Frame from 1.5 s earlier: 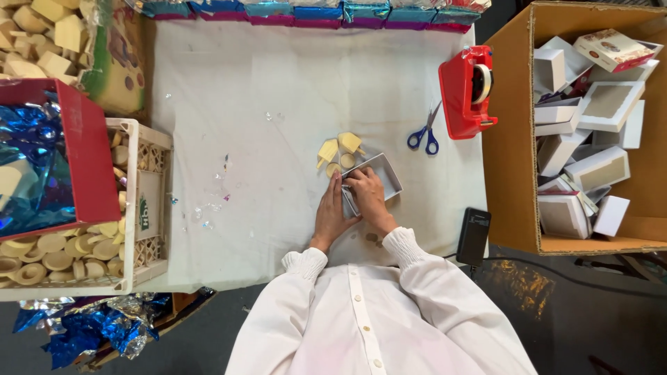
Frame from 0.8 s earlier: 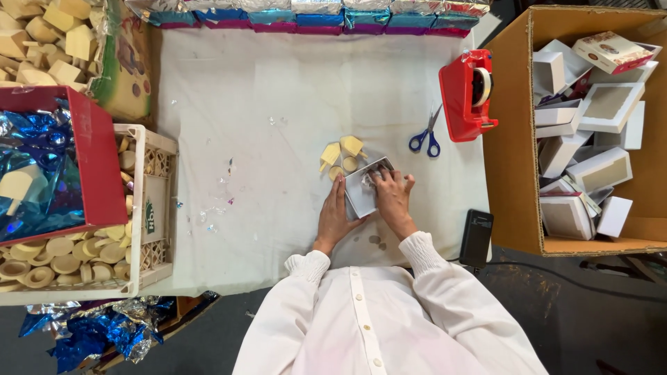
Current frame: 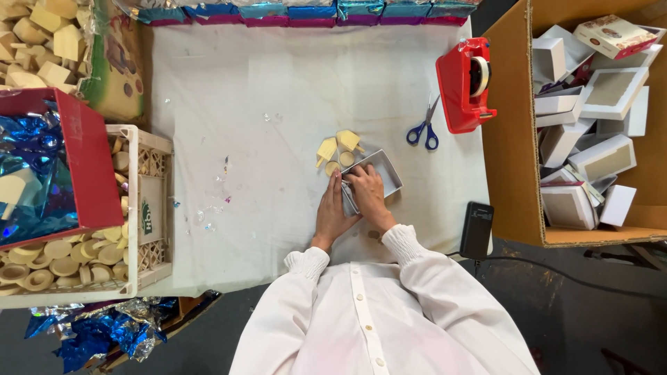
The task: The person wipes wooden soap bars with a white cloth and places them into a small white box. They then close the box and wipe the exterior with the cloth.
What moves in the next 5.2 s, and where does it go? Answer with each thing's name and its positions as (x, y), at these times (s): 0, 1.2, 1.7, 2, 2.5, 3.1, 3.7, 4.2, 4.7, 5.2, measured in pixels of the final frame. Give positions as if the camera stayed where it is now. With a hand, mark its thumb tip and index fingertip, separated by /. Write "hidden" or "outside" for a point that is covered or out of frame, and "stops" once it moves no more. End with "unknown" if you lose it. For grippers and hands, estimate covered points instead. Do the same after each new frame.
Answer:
white cloth: (350, 189) (356, 194) (354, 184) (367, 172) (356, 191) (350, 190) (358, 182) (365, 172) (365, 187) (370, 169)
right hand: (352, 186)/(344, 179) (363, 205)/(352, 196) (361, 187)/(350, 177) (377, 179)/(371, 169) (370, 203)/(359, 190) (358, 199)/(345, 186) (366, 189)/(355, 179) (373, 175)/(368, 172) (361, 192)/(365, 186) (380, 171)/(377, 164)

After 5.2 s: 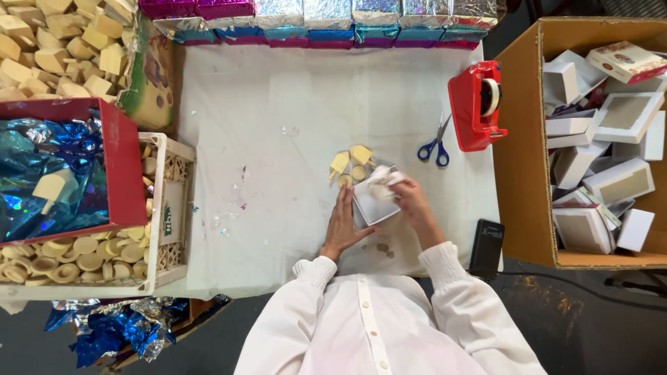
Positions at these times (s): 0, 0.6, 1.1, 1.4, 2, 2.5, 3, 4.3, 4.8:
white cloth: (384, 183) (406, 250) (397, 244) (387, 238) (377, 225) (372, 213) (371, 206) (405, 222) (399, 222)
pointed wooden block with peg: (340, 162) (342, 166) (365, 193) (369, 197) (366, 192) stops
pointed wooden block with peg: (361, 154) (361, 154) (361, 154) (361, 154) (361, 154) (361, 154) (361, 154) (372, 149) (392, 191)
left hand: (375, 225)/(349, 185) (338, 179)/(346, 153) (366, 202)/(359, 177) (371, 211)/(359, 183) (364, 217)/(348, 186) (364, 219)/(349, 190) (364, 219)/(348, 190) (366, 154)/(356, 134) (380, 191)/(384, 178)
right hand: (393, 186)/(390, 179) (407, 232)/(402, 232) (391, 226)/(398, 230) (377, 220)/(386, 203) (369, 204)/(373, 192) (364, 196)/(375, 193) (362, 198)/(371, 192) (403, 206)/(407, 203) (394, 206)/(403, 195)

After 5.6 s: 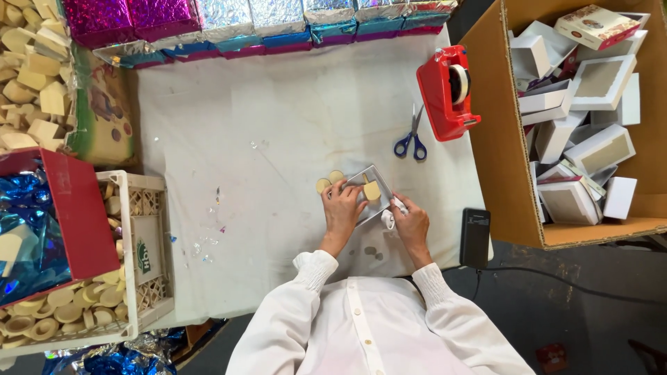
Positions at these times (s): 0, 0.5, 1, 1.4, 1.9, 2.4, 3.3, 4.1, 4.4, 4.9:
white cloth: (389, 218) (391, 218) (381, 225) (386, 220) (381, 229) (386, 226) (392, 230) (376, 243) (375, 242) (395, 224)
flat round wooden piece: (323, 185) (323, 185) (323, 185) (322, 185) hidden hidden (362, 197) (365, 196) (365, 197) (360, 197)
rimmed round wooden piece: (336, 177) (336, 177) (336, 177) (336, 177) (335, 178) (336, 176) hidden (354, 185) stops
left hand: (366, 204)/(361, 187) (371, 197)/(363, 183) (351, 206)/(327, 183) (319, 191)/(316, 178) (327, 180)/(331, 168) (330, 181)/(342, 170) (361, 193)/(368, 165) (359, 196)/(349, 189) (359, 195)/(351, 188) (338, 203)/(331, 199)
right hand: (391, 201)/(394, 193) (391, 202)/(394, 192) (375, 206)/(378, 188) (381, 205)/(385, 190) (378, 212)/(378, 202) (384, 209)/(385, 203) (393, 212)/(393, 207) (363, 228)/(363, 199) (362, 226)/(363, 196) (393, 200)/(396, 197)

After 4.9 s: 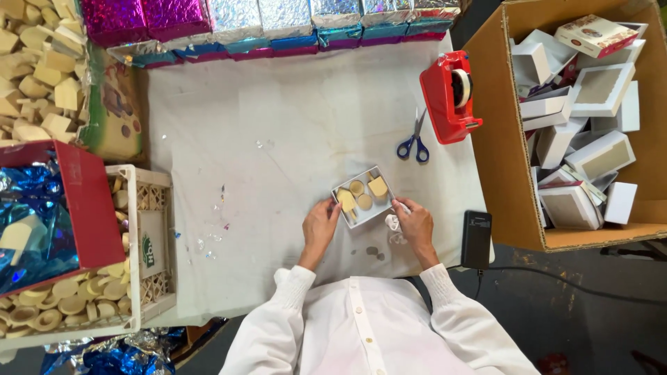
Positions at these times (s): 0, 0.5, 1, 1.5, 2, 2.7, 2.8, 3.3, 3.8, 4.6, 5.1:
white cloth: (395, 226) (388, 234) (385, 235) (401, 240) (420, 236) (388, 241) (388, 243) (388, 245) (390, 246) (391, 246) (363, 231)
floral printed box lid with pink sides: hidden hidden hidden hidden hidden hidden hidden hidden (543, 151) (591, 350) (357, 308)
left hand: (339, 204)/(332, 200) (339, 209)/(331, 201) (332, 213)/(326, 204) (355, 221)/(357, 215) (406, 241)/(408, 231) (382, 238)/(383, 237) (381, 237)/(383, 236) (382, 241)/(382, 241) (384, 242)/(385, 241) (386, 242)/(387, 239) (351, 227)/(355, 222)
right hand: (394, 202)/(397, 199) (390, 209)/(393, 208) (388, 213)/(391, 209) (403, 221)/(402, 220) (428, 248)/(432, 228) (659, 178)/(649, 171) (564, 163)/(556, 160) (502, 154)/(506, 146) (530, 164)/(534, 162) (579, 331)/(588, 327) (389, 323)/(382, 308)

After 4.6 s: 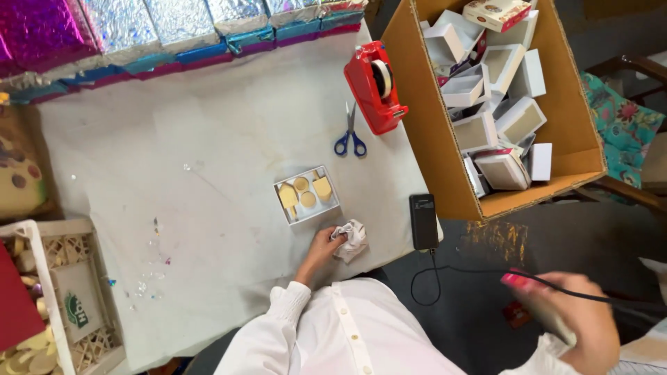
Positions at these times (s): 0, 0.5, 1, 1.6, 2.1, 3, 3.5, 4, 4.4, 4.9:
white cloth: (350, 240) (321, 231) (229, 268) (267, 230) (246, 245) (263, 239) (268, 242) (290, 222) (300, 223) (299, 220)
floral printed box lid with pink sides: (537, 300) (277, 354) (269, 208) (277, 214) (267, 220) (262, 214) stops
left hand: (345, 237)/(346, 233) (308, 229)/(311, 223) (216, 271)/(218, 263) (268, 234)/(255, 225) (290, 219)/(279, 203) (275, 213)/(265, 195) (267, 224)/(257, 218) (272, 202)/(270, 205) (280, 221)/(272, 215) (244, 220)/(246, 222)
right hand: (526, 284)/(533, 278) (355, 322)/(346, 308) (341, 182)/(338, 176) (342, 195)/(341, 188) (340, 197)/(339, 189) (329, 194)/(336, 175) (316, 218)/(323, 191) (315, 216)/(306, 215) (319, 216)/(317, 204) (338, 196)/(339, 191)

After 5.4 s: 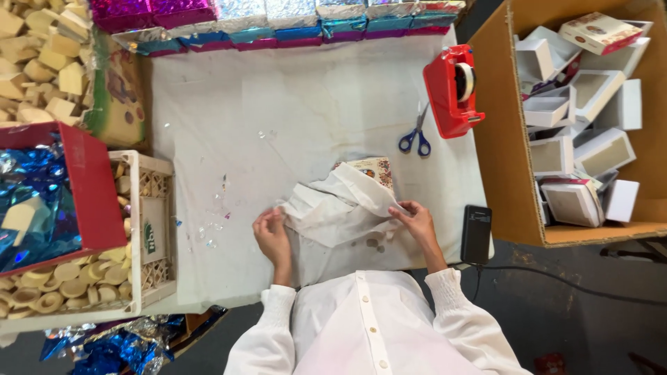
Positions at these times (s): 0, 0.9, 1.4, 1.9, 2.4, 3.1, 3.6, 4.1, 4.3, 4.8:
white cloth: (339, 206) (350, 208) (345, 202) (345, 205) (351, 199) (351, 223) (351, 201) (344, 193) (354, 212) (383, 222)
left hand: (277, 212)/(273, 212) (282, 209)/(274, 213) (293, 193)/(289, 191) (271, 201)/(271, 204) (265, 202)/(269, 205) (263, 201)/(265, 212) (271, 193)/(273, 197) (357, 207)/(355, 201) (348, 206)/(344, 196) (343, 224)/(334, 213)
right hand: (390, 211)/(396, 205) (412, 193)/(419, 185) (392, 178)/(396, 175) (401, 193)/(418, 180) (413, 198)/(427, 169) (437, 177)/(439, 165) (410, 182)/(418, 167) (345, 217)/(353, 187) (361, 210)/(366, 184) (398, 195)/(403, 178)

